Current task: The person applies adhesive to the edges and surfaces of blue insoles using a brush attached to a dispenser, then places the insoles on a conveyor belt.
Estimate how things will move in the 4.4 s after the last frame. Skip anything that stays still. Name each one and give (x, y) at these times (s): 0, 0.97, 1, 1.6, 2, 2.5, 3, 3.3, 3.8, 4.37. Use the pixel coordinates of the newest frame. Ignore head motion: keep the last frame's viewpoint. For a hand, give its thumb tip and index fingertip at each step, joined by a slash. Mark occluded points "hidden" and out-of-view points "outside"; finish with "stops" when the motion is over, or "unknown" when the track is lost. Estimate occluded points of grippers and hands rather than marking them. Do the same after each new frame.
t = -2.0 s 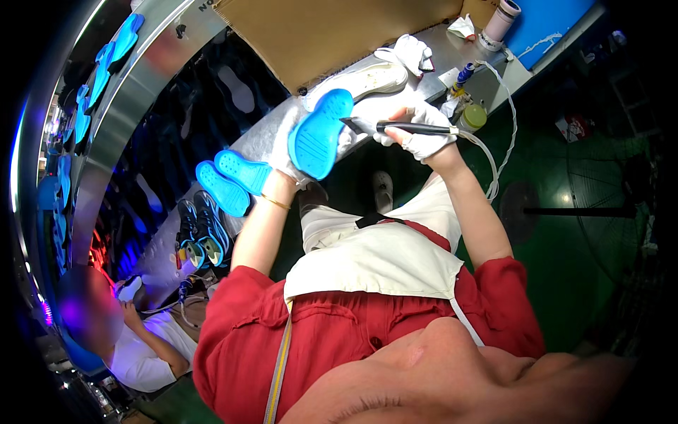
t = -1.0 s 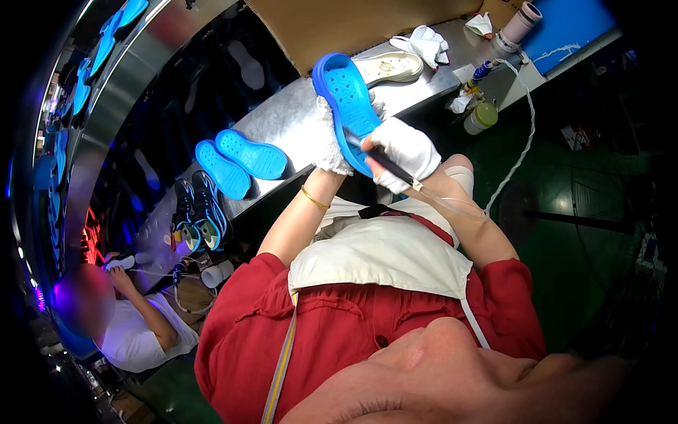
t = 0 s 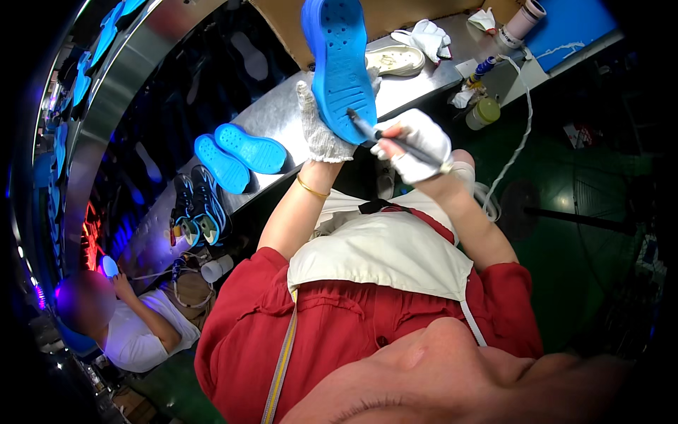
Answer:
black-handled glue brush with feed tube: (396, 142) (403, 136) (401, 134) (405, 133) (415, 129) (405, 146) (417, 108) (426, 71) (414, 119) (385, 148)
blue shoe sole: (341, 69) (345, 63) (349, 63) (387, 74) (393, 102) (359, 70) (365, 88) (366, 103) (352, 99) (339, 83)
left hand: (293, 86)/(345, 58) (296, 56)/(359, 46) (303, 55)/(365, 49) (350, 49)/(380, 60) (373, 72)/(386, 70) (330, 69)/(369, 64) (335, 86)/(368, 80) (335, 96)/(383, 92) (316, 89)/(360, 84) (304, 78)/(332, 65)
right hand: (383, 143)/(388, 135) (389, 143)/(391, 133) (388, 137)/(390, 129) (393, 144)/(393, 140) (407, 139)/(409, 136) (380, 150)/(381, 142) (400, 105)/(407, 96) (405, 72)/(407, 63) (397, 128)/(400, 117) (383, 150)/(378, 146)

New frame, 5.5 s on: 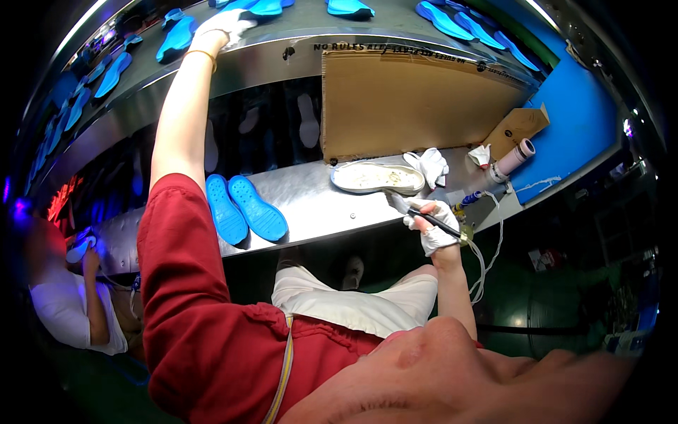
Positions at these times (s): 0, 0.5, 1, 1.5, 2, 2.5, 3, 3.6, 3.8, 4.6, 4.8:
black-handled glue brush with feed tube: (426, 216) (422, 222) (421, 237) (383, 237) (375, 258) (397, 265) (389, 246) (396, 237) (381, 246) (389, 243) (396, 232)
blue shoe sole: (254, 7) (247, 0) (348, 258) (369, 247) (354, 243) (367, 230) (345, 184) (339, 178) (343, 170) (379, 201) (382, 206)
left hand: (254, 23)/(251, 16) outside (323, 192)/(373, 208) (341, 199)/(370, 200) (327, 192)/(366, 198) (343, 209)/(383, 225) (319, 176)/(366, 172) (316, 174)/(359, 166) (292, 171)/(365, 155) (387, 175)/(385, 184) (392, 178)/(391, 179)
right hand: (415, 221)/(423, 211) (412, 225)/(418, 217) (412, 236)/(420, 229) (373, 230)/(381, 223) (368, 258)/(373, 247) (384, 263)/(392, 259) (378, 245)/(382, 239) (384, 240)/(385, 230) (372, 247)/(377, 241) (378, 248)/(383, 244) (384, 242)/(389, 239)

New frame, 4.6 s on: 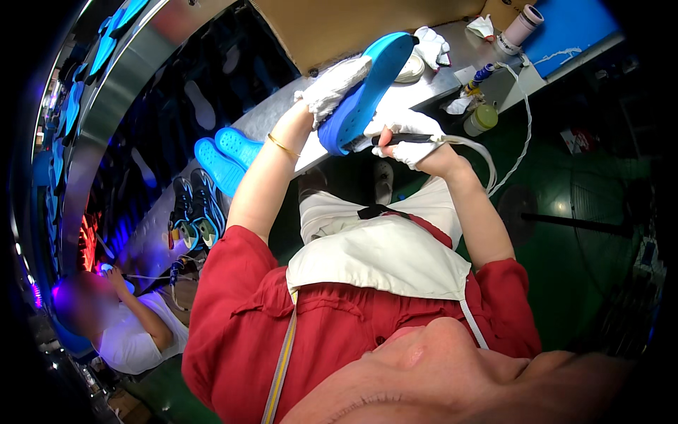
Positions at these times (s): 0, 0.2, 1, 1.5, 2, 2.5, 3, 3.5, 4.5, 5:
black-handled glue brush with feed tube: (394, 139) (400, 124) (427, 113) (401, 147) (380, 161) (408, 144) (413, 143) (395, 156) (392, 156) (416, 138)
blue shoe sole: (364, 93) (368, 97) (327, 105) (371, 137) (352, 114) (346, 106) (353, 76) (350, 69) (377, 72) (395, 106)
left hand: (369, 63)/(375, 75) (375, 64)/(379, 68) (296, 77)/(350, 85) (337, 110)/(380, 109) (315, 97)/(359, 86) (296, 91)/(344, 73) (308, 92)/(356, 71) (301, 82)/(354, 60) (330, 54)/(382, 65) (381, 73)/(395, 77)
right hand: (384, 148)/(388, 142) (389, 139)/(392, 134) (415, 114)/(421, 106) (383, 140)/(387, 128) (381, 165)/(372, 148) (391, 149)/(392, 136) (399, 142)/(400, 134) (384, 158)/(387, 151) (386, 165)/(388, 156) (403, 153)/(405, 145)

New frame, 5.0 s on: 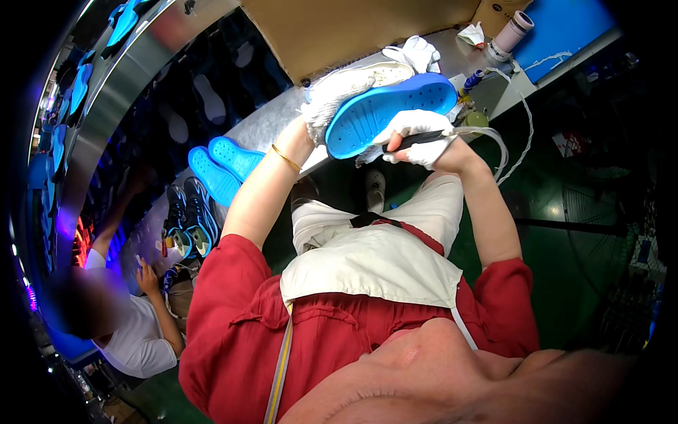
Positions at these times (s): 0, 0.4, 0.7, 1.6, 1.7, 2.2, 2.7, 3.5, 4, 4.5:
black-handled glue brush with feed tube: (407, 141) (425, 130) (450, 82) (437, 102) (442, 109) (438, 114) (408, 117) (413, 120) (391, 130) (379, 142)
blue shoe sole: (386, 111) (386, 114) (377, 110) (349, 75) (326, 40) outside outside outside hidden hidden
blue shoe sole: (122, 25) (122, 25) (122, 25) (122, 25) (122, 25) (122, 25) (125, 18) (254, 164) (340, 177) (350, 165)
left hand: (371, 80)/(386, 84) (370, 84)/(387, 85) (342, 85)/(387, 99) (304, 70)/(347, 64) (274, 31)/(336, 28) outside (147, 18)/(142, 12) (207, 57)/(228, 98) (286, 131)/(339, 116) (300, 124)/(343, 113)
right hand: (394, 157)/(395, 149) (411, 144)/(413, 135) (436, 85)/(437, 79) (422, 99)/(424, 95) (430, 108)/(431, 107) (422, 118)/(426, 109) (397, 124)/(400, 116) (400, 122)/(406, 113) (373, 130)/(382, 123) (359, 146)/(366, 133)

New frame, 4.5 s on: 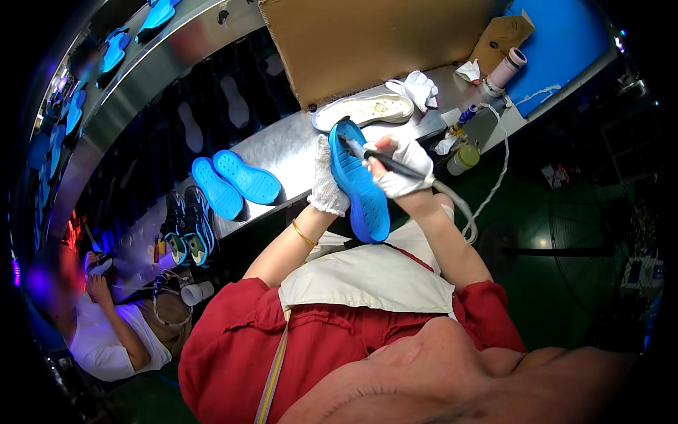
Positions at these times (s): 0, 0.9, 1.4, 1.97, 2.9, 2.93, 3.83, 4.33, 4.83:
black-handled glue brush with feed tube: (388, 162) (396, 184) (378, 187) (398, 163) (397, 166) (396, 166) (414, 143) (386, 185) (383, 189)
blue shoe sole: (358, 182) (356, 163) (328, 120) (326, 108) (359, 131) (360, 132) (360, 162) (359, 157) (348, 140)
left hand: (315, 140)/(353, 135) (327, 149)/(370, 157) (301, 119)/(351, 106) (285, 124)/(356, 96) (367, 103)/(369, 105) (367, 104)/(370, 106) (341, 147)/(371, 141) (331, 137)/(369, 134) (315, 122)/(355, 115)
right hand: (370, 164)/(377, 153) (384, 189)/(387, 182) (370, 183)/(372, 178) (393, 166)/(393, 159) (385, 176)/(384, 173) (387, 175)/(387, 172) (397, 141)/(405, 134) (376, 176)/(378, 164) (377, 190)/(374, 181)

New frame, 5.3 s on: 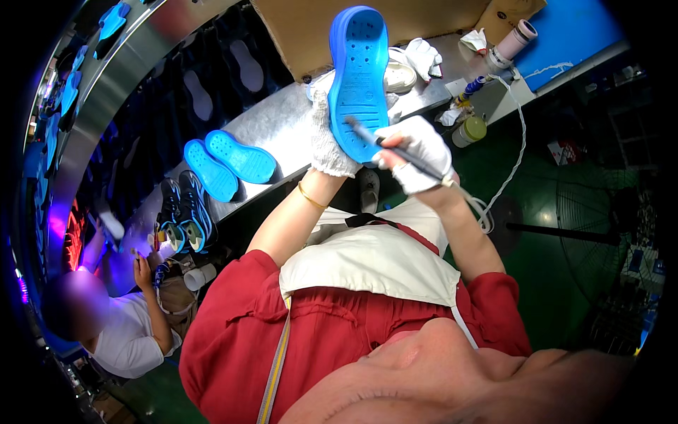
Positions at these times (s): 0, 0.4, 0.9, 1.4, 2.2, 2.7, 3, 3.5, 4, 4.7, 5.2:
black-handled glue brush with feed tube: (396, 151) (383, 163) (388, 159) (381, 159) (405, 138) (438, 108) (416, 136) (443, 111) (452, 114) (414, 121) (419, 124)
blue shoe sole: (358, 85) (347, 75) (347, 72) (365, 82) (387, 118) (379, 118) (365, 115) (358, 105) outside hidden hidden
blue shoe sole: (112, 22) (112, 22) (112, 22) (112, 22) (112, 22) (112, 22) (112, 22) (112, 22) (112, 22) (107, 26) (139, 61)
left hand: (309, 95)/(364, 79) (297, 88)/(352, 68) (294, 74)/(351, 63) (320, 65)/(368, 74) (365, 89)/(380, 88) (348, 91)/(392, 108) (335, 95)/(373, 97) (321, 102)/(360, 99) outside outside (49, 92)/(63, 71)
right hand: (388, 153)/(392, 145) (376, 157)/(379, 153) (378, 163)/(379, 157) (373, 161)/(377, 156) (394, 157)/(397, 146) (421, 110)/(422, 106) (405, 139)/(409, 130) (421, 117)/(427, 115) (439, 117)/(447, 110) (403, 128)/(409, 118) (405, 125)/(413, 113)

